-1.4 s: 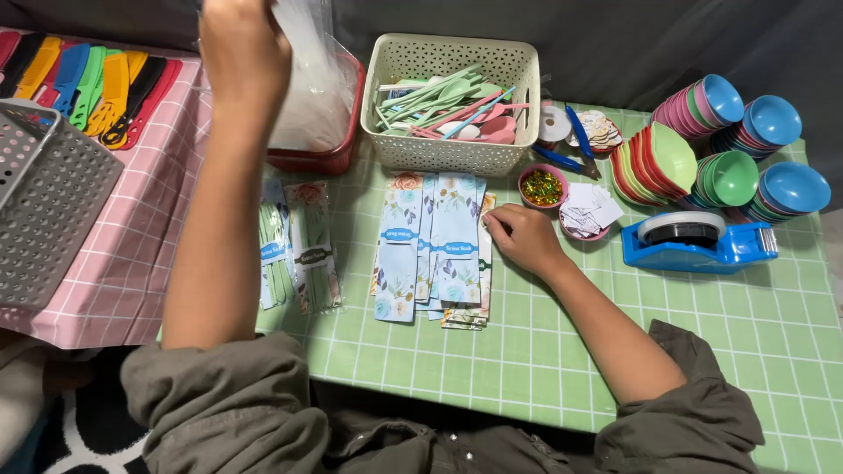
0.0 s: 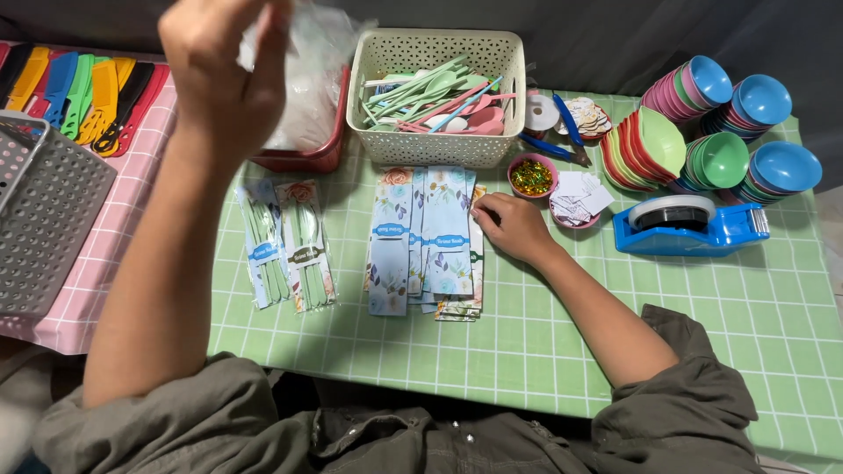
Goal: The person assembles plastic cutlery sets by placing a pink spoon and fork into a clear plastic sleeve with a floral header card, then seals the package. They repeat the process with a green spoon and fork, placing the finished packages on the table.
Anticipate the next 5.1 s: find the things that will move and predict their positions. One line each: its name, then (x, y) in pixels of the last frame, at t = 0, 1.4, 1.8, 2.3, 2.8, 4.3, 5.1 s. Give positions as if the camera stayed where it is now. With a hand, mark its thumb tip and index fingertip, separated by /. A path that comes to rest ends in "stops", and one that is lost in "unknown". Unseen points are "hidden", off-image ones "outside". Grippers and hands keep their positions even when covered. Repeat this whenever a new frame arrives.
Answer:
clear plastic sleeve: (261, 46) (457, 262) (455, 277) (437, 277) (439, 281) (442, 288) (441, 297)
blue floral card: (448, 233) (448, 233) (448, 233) (447, 230) (455, 225) (484, 223) (556, 155)
left hand: (300, 28)/(327, 29) (415, 185)/(423, 186) (435, 209)/(425, 173) (420, 201)/(407, 167) (426, 205)/(413, 171) (433, 212)/(425, 179) (448, 225)/(441, 197)
right hand: (477, 212)/(476, 214) (474, 229)/(470, 236) (464, 226)/(463, 233) (449, 234)/(456, 197) (468, 226)/(489, 173) (483, 212)/(479, 207) (518, 175)/(538, 160)

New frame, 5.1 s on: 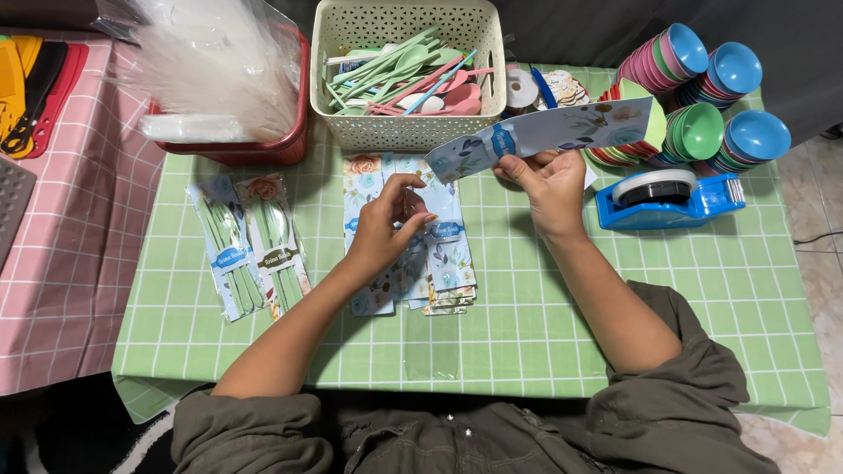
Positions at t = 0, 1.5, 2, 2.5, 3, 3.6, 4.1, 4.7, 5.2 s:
clear plastic sleeve: (429, 292) (423, 293) (403, 295) (409, 293) (423, 289) (425, 296) (436, 297) (448, 301) (430, 300)
blue floral card: (540, 134) (523, 130) (491, 145) (489, 147) (493, 144) (477, 153) (469, 160) (465, 174) (452, 196)
left hand: (431, 215)/(422, 186) (431, 216)/(418, 178) (429, 218)/(420, 181) (428, 214)/(412, 180) (434, 214)/(420, 185) (429, 211)/(425, 179) (431, 212)/(430, 195) (426, 207)/(427, 211) (422, 205)/(421, 205)
right hand: (501, 157)/(521, 140) (500, 165)/(521, 137) (480, 180)/(492, 160) (471, 182)/(482, 167) (462, 196)/(476, 166) (453, 205)/(466, 170) (467, 184)/(460, 181) (458, 190)/(459, 179) (460, 190)/(457, 194)

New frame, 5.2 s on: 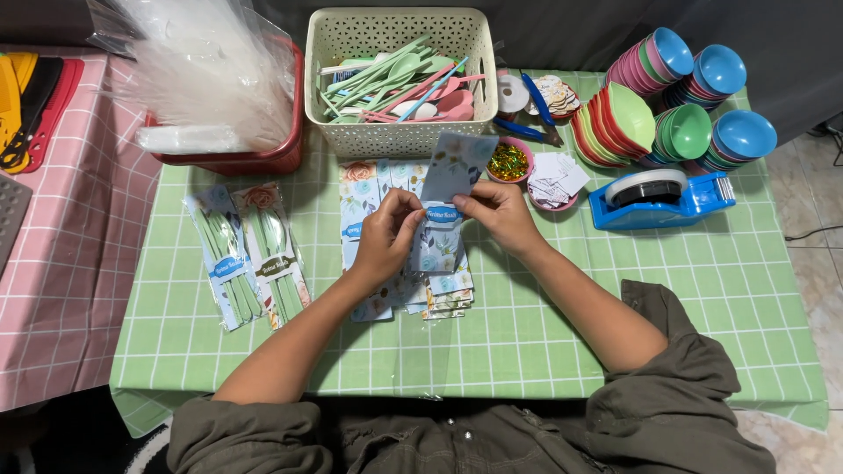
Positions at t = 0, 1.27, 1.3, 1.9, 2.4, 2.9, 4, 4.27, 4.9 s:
clear plastic sleeve: (428, 305) (405, 303) (405, 303) (429, 294) (433, 286) (409, 279) (399, 276) (402, 269) (406, 279)
blue floral card: (447, 201) (431, 234) (431, 234) (426, 242) (427, 237) (403, 226) (400, 225) (403, 223) (416, 233)
pink plastic spoon: hidden hidden hidden hidden hidden hidden (419, 72) (439, 50) (468, 128)
left hand: (418, 211)/(416, 211) (428, 220)/(414, 191) (428, 219)/(414, 191) (413, 209)/(396, 184) (423, 214)/(412, 185) (390, 194)/(376, 170) (394, 192)/(381, 180) (406, 201)/(386, 178) (428, 227)/(408, 183)
right hand: (455, 196)/(452, 199) (439, 207)/(442, 202) (440, 204)/(440, 196) (438, 225)/(441, 183) (441, 213)/(442, 188) (479, 81)/(470, 76) (430, 58)/(430, 63) (465, 23)/(479, 23) (504, 82)/(507, 85)

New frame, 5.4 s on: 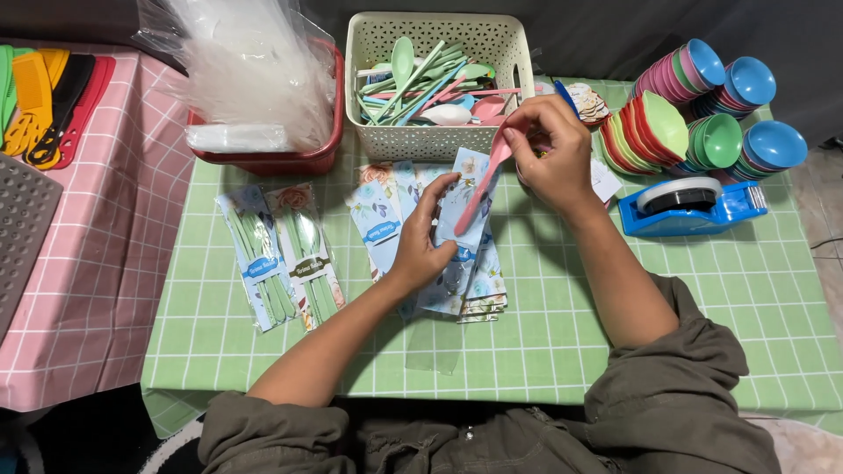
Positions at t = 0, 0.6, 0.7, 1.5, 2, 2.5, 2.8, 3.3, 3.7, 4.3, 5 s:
clear plastic sleeve: (448, 279) (465, 249) (467, 247) (465, 239) (462, 239) (434, 215) (426, 211) (424, 211) (425, 214) (444, 225) (454, 232)
blue floral card: (460, 232) (481, 200) (484, 198) (477, 190) (473, 190) (433, 168) (420, 163) (417, 162) (419, 164) (448, 177) (463, 188)
pink plastic spoon: (485, 180) (513, 155) (519, 153) (499, 172) (490, 184) (445, 164) (431, 159) (426, 159) (429, 160) (457, 175) (472, 186)
pink plastic fork: hidden hidden hidden hidden hidden hidden hidden (454, 79) (460, 86) (512, 46) (535, 79)
left hand: (451, 236)/(453, 174) (475, 247)/(464, 182) (473, 245)/(466, 183) (465, 232)/(463, 189) (461, 227)/(463, 190) (434, 203)/(424, 175) (424, 197)/(413, 172) (420, 197)/(410, 170) (424, 198)/(415, 173) (444, 210)/(440, 183) (455, 215)/(453, 188)
right hand: (509, 125)/(511, 122) (534, 112)/(541, 94) (536, 112)/(540, 93) (525, 117)/(515, 107) (509, 135)/(511, 128) (505, 72)/(496, 69) (491, 87)/(474, 99) (486, 90)/(443, 94) (472, 89)/(470, 89) (568, 31)/(561, 36) (568, 30)/(572, 30)

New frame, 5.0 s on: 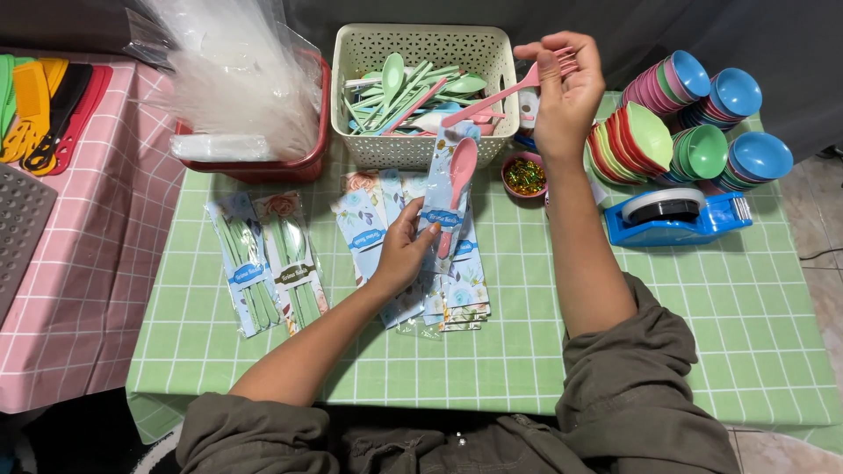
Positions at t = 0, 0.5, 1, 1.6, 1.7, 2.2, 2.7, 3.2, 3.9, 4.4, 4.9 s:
clear plastic sleeve: (437, 241) (439, 239) (439, 236) (436, 234) (434, 233) (409, 222) (402, 219) (434, 232) (442, 239) (439, 237) (430, 228)
blue floral card: (447, 198) (450, 194) (447, 190) (441, 186) (438, 186) (400, 175) (389, 171) (433, 185) (450, 192) (446, 189) (429, 180)
pink plastic spoon: (456, 195) (459, 194) (458, 192) (450, 186) (447, 186) (411, 171) (401, 166) (444, 181) (457, 191) (455, 192) (440, 185)
pink plastic fork: (510, 92) (475, 135) (455, 163) (437, 190) (433, 187) (397, 179) (388, 176) (431, 189) (449, 199) (447, 196) (433, 188)
pink plastic chopstick: (416, 104) (416, 104) (416, 104) (416, 104) (416, 104) (416, 104) (410, 100) (526, 60) (470, 99) (438, 145) (421, 179)
left hand: (438, 224)/(437, 197) (440, 224)/(438, 194) (451, 237)/(430, 189) (445, 233)/(420, 190) (442, 231)/(415, 190) (417, 217)/(398, 186) (413, 213)/(389, 182) (444, 230)/(419, 188) (455, 242)/(437, 195) (453, 239)/(428, 192) (443, 228)/(413, 187)
right hand: (540, 45)/(545, 44) (475, 86)/(477, 81) (459, 100)/(450, 90) (441, 127)/(438, 129) (444, 122)/(436, 121) (461, 90)/(457, 98) (440, 75)/(438, 74) (607, 7)/(594, 12) (502, 30)/(495, 34) (438, 83)/(439, 84) (458, 81)/(446, 76)

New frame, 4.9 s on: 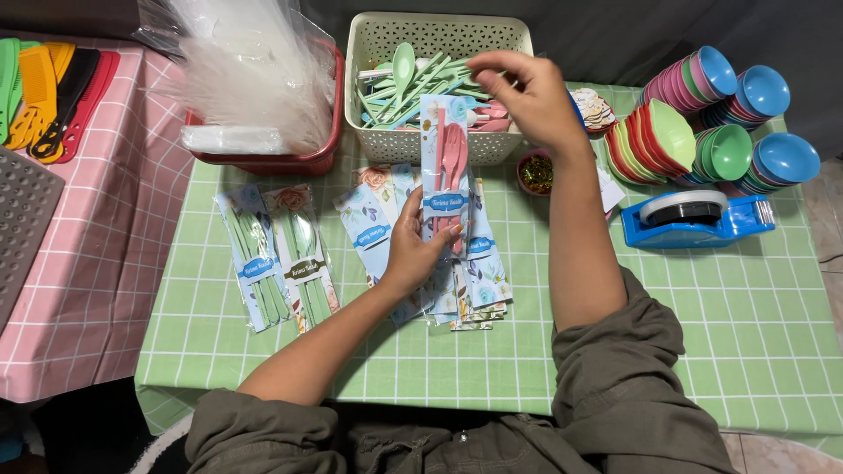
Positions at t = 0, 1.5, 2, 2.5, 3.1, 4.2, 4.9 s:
clear plastic sleeve: (444, 226) (430, 222) (435, 223) (454, 235) (462, 243) (464, 241) (472, 243)
blue floral card: (444, 178) (423, 170) (429, 173) (453, 185) (472, 196) stops
pink plastic spoon: (454, 183) (433, 175) (440, 177) (464, 189) (479, 200) stops
pink plastic fork: (448, 186) (429, 180) (436, 182) (457, 193) (473, 202) stops
pink plastic chopstick: (439, 178) (408, 175) (415, 178) (445, 188) (468, 195) stops
pink plastic chopstick: hidden hidden (461, 65) (578, 51) (524, 68) (480, 102) (479, 129)
left hand: (458, 227)/(426, 184) (443, 216)/(416, 179) (449, 220)/(424, 181) (467, 239)/(429, 191) (475, 251)/(445, 198) (473, 249)/(448, 197) (469, 250)/(451, 200)
right hand: (479, 77)/(466, 72) (496, 84)/(491, 96) (481, 71)/(469, 62) (564, 50)/(559, 38) (513, 62)/(498, 80) (470, 109)/(479, 91) (467, 128)/(482, 49)

